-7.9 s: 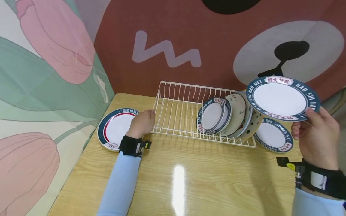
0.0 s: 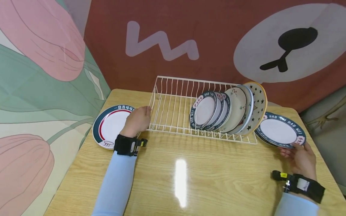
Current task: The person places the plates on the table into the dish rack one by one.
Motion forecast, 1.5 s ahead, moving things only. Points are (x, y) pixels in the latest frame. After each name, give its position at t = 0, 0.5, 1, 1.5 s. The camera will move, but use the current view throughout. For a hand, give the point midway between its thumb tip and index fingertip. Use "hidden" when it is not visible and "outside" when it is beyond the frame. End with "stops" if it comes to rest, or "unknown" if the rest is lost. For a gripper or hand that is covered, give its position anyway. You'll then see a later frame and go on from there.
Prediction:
small white plate with blue lettered rim: (280, 130) (294, 121) (305, 104) (278, 87)
right hand: (296, 140) (314, 131) (332, 113) (309, 87)

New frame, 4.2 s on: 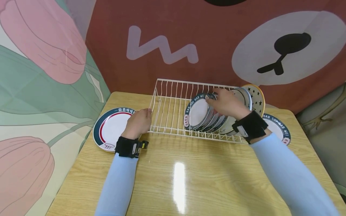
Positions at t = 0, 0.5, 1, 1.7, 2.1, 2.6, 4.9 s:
small white plate with blue lettered rim: (273, 130) (273, 130) (273, 130) (273, 130) (273, 130) (271, 130) (291, 111)
right hand: (211, 95) (229, 87) (264, 87) (308, 117) (302, 137) (287, 141) (314, 121)

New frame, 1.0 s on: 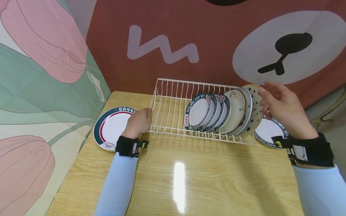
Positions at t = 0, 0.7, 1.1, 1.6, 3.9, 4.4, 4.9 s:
small white plate with blue lettered rim: (271, 131) (271, 131) (271, 131) (271, 130) (292, 111) (298, 94) (270, 84)
right hand: (265, 87) (308, 117) (302, 137) (288, 141) (314, 121) (326, 105) (302, 84)

